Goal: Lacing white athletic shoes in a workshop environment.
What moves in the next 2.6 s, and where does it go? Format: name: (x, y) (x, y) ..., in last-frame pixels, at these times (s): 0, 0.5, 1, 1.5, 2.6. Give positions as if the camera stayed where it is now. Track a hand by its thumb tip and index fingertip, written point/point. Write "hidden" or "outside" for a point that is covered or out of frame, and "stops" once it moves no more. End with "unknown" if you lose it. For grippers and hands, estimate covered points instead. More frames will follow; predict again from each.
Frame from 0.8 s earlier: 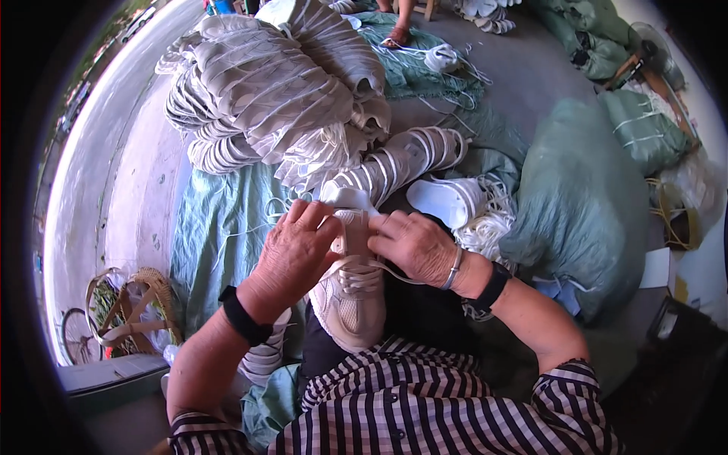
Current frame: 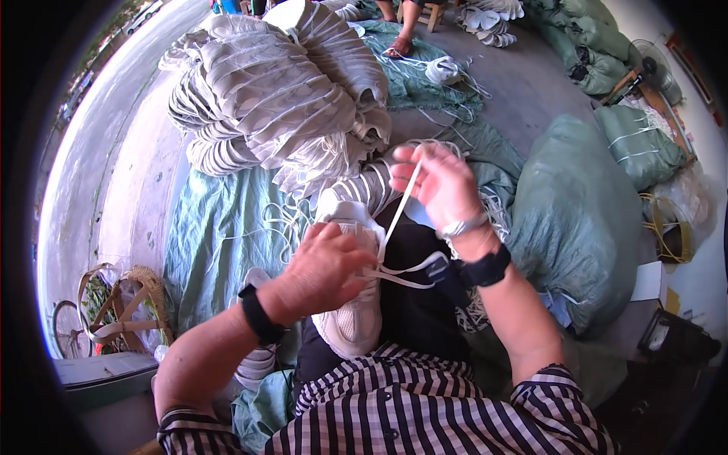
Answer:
white flat shoelace: (392, 227) (387, 238) (452, 226) (424, 255) (370, 239)
left hand: (357, 281)/(370, 265) (371, 292)/(365, 287) (327, 266)/(340, 243) (315, 273)/(320, 261) (336, 281)/(328, 271)
right hand: (418, 164)/(407, 165) (411, 188)/(405, 194) (571, 147)/(559, 148) (339, 265)/(338, 260) (396, 208)/(392, 231)

